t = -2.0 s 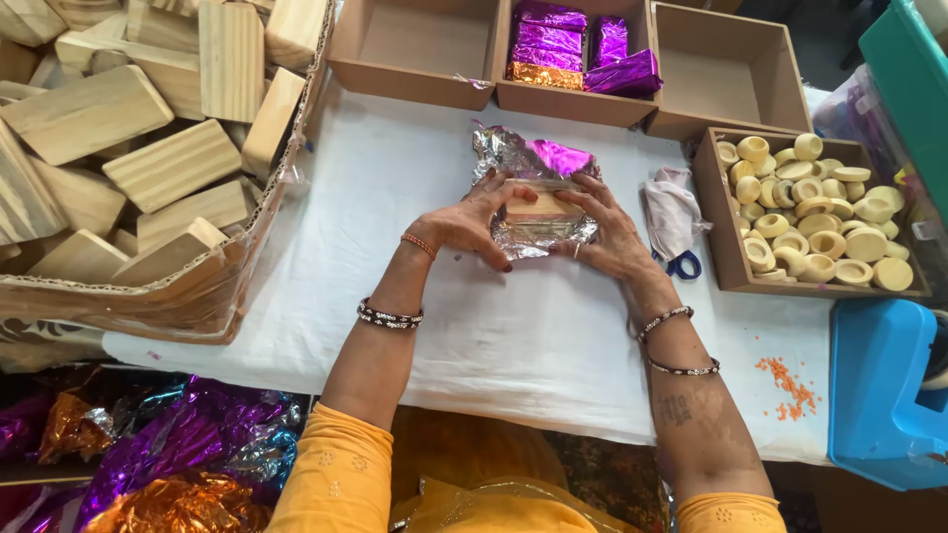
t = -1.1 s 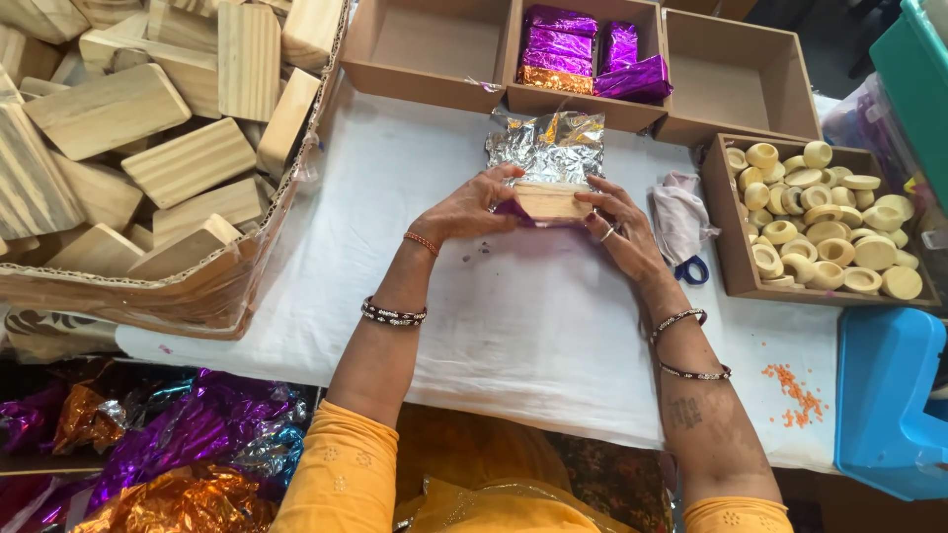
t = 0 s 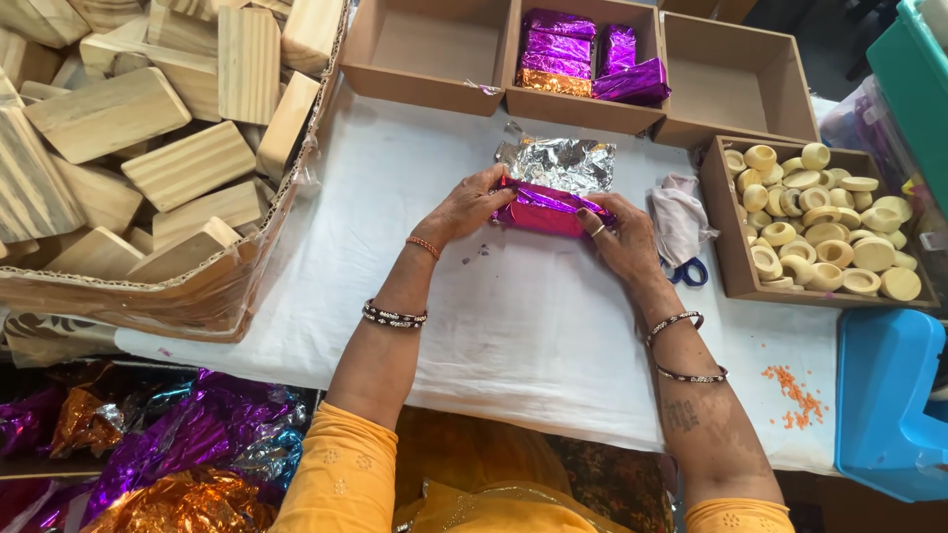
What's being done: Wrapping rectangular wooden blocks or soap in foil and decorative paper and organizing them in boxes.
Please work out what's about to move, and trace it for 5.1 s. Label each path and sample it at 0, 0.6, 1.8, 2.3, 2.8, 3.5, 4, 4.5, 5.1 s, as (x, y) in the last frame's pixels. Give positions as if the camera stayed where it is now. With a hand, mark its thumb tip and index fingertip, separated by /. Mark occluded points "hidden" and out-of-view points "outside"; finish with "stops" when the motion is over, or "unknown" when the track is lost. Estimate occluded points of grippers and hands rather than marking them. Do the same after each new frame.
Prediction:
purple and silver foil wrapper: (552, 197) (552, 204) (555, 207) (555, 209) (549, 219) stops
left hand: (514, 190)/(512, 191) (509, 190)/(509, 185) (545, 231)/(533, 194) (543, 207)/(527, 190) (539, 202)/(519, 194) (525, 239)/(530, 198) (539, 219)/(530, 210) (543, 208)/(531, 196) (535, 207)/(526, 194)
right hand: (580, 213)/(584, 202) (592, 200)/(590, 208) (574, 218)/(586, 187) (569, 217)/(572, 195) (580, 208)/(576, 205) (563, 238)/(572, 204) (583, 213)/(580, 206) (588, 203)/(589, 186) (581, 209)/(579, 202)

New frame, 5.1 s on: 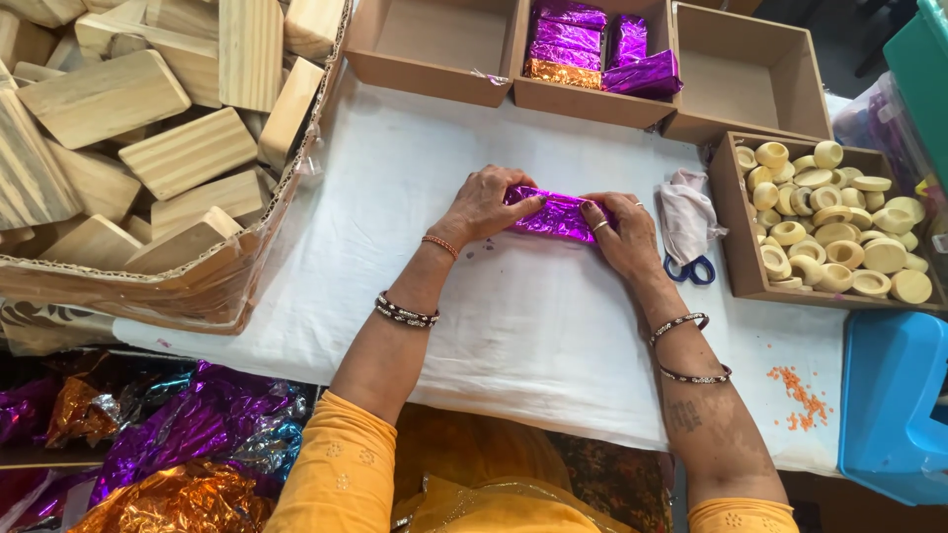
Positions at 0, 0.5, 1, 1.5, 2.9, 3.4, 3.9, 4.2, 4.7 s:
purple and silver foil wrapper: (557, 215) (558, 214) (560, 213) (564, 204) (560, 198) (575, 211) stops
left hand: (540, 204)/(531, 191) (528, 235)/(539, 188) (537, 218)/(533, 194) (539, 212)/(541, 183) (538, 224)/(531, 179) (520, 204)/(546, 192) (544, 219)/(566, 188) (542, 223)/(572, 188) (558, 235)/(578, 184)
right hand: (586, 207)/(584, 199) (569, 241)/(575, 200) (583, 216)/(586, 202) (584, 221)/(594, 182) (589, 214)/(599, 178) (611, 204)/(603, 187) (605, 204)/(610, 194) (610, 206)/(606, 192) (604, 214)/(594, 194)

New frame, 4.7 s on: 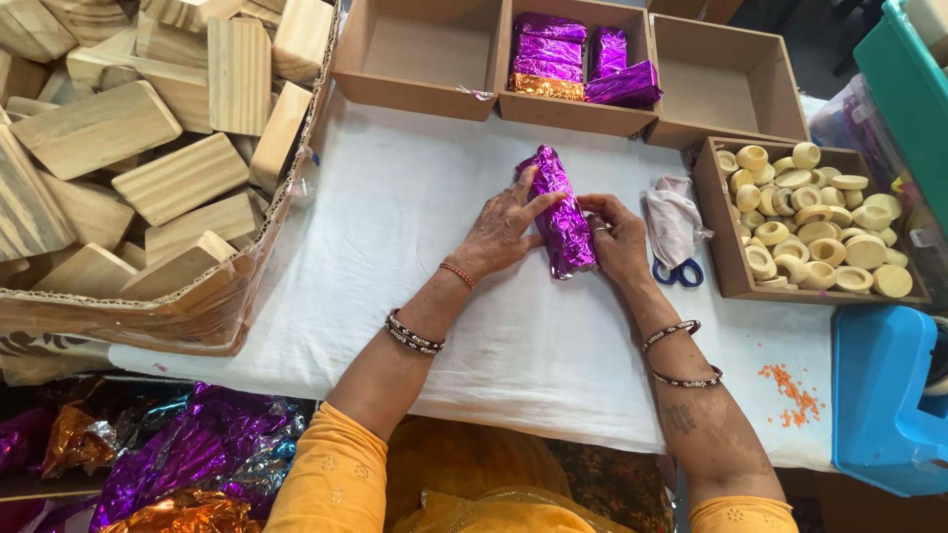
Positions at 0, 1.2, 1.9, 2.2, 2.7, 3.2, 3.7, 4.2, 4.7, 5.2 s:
purple and silver foil wrapper: (558, 212) (571, 195) (564, 200) (565, 204) (570, 209) (565, 197) (572, 198) stops
left hand: (547, 241)/(564, 191) (557, 206)/(547, 179) (569, 212)/(555, 197) (568, 216)/(553, 160) (569, 215)/(567, 205) (561, 207)/(561, 188) (563, 203)/(565, 193) (562, 208)/(563, 200) (561, 207)/(567, 194) (560, 207)/(568, 190)
right hand: (592, 219)/(581, 200) (583, 208)/(597, 192) (587, 210)/(582, 201) (582, 212)/(598, 186) (576, 211)/(588, 192) (574, 208)/(577, 195) (580, 208)/(582, 199) (590, 211)/(594, 196) (786, 319)/(790, 316) outside

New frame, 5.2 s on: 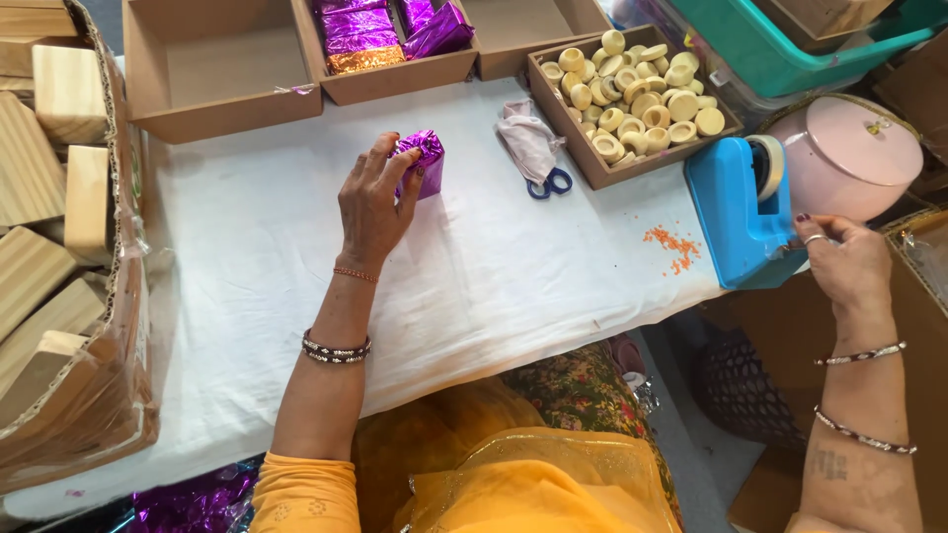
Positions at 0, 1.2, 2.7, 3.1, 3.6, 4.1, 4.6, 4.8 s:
piece of clear tape: hidden (805, 220) (803, 257) (802, 259) (708, 251) (444, 151) (429, 145) (430, 146)
right hand: (800, 219)/(802, 226) (821, 234)/(818, 236) (803, 257)/(808, 265) (805, 258)/(813, 266) (719, 247)/(729, 246) (450, 150)/(452, 153) (433, 140)/(438, 143) (432, 141)/(440, 145)

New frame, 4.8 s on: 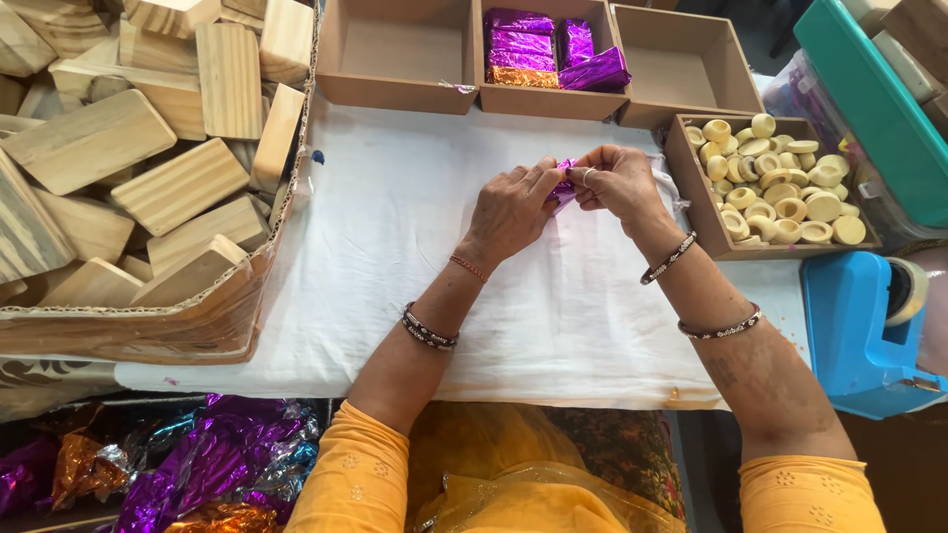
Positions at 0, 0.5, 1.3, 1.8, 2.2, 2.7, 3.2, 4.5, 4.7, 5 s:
purple and silver foil wrapper: (563, 182) (565, 183) (562, 183) (558, 178) (538, 159) (541, 151) (574, 152) (560, 186) stops
left hand: (556, 200)/(556, 174) (556, 201)/(563, 166) (558, 204)/(561, 151) (559, 202)/(537, 134) (530, 159)/(489, 120) (525, 155)/(487, 125) (542, 184)/(512, 140) (555, 177)/(558, 163) (559, 177)/(559, 162) (560, 183)/(557, 175)
right hand: (571, 166)/(576, 172) (571, 170)/(580, 178) (614, 155)/(604, 172) (592, 162)/(583, 177) (592, 159)/(583, 145) (558, 180)/(540, 176) (602, 155)/(583, 149) (572, 176)/(576, 161) (582, 173)/(576, 161) (576, 176)/(574, 175)

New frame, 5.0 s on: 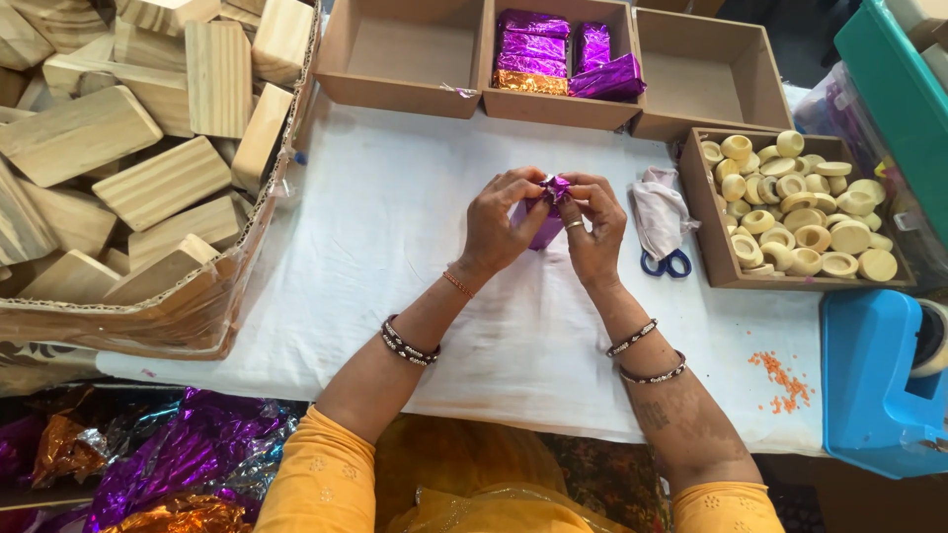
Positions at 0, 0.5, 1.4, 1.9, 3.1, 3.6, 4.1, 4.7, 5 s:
left hand: (543, 202)/(539, 194) (543, 198)/(545, 186) (541, 198)/(545, 180) (542, 198)/(548, 171) (547, 199)/(553, 184) stops
right hand: (560, 196)/(559, 195) (555, 198)/(559, 182) (555, 198)/(570, 185) (555, 198)/(558, 175) (571, 200)/(571, 194) (767, 330)/(774, 329) outside outside outside

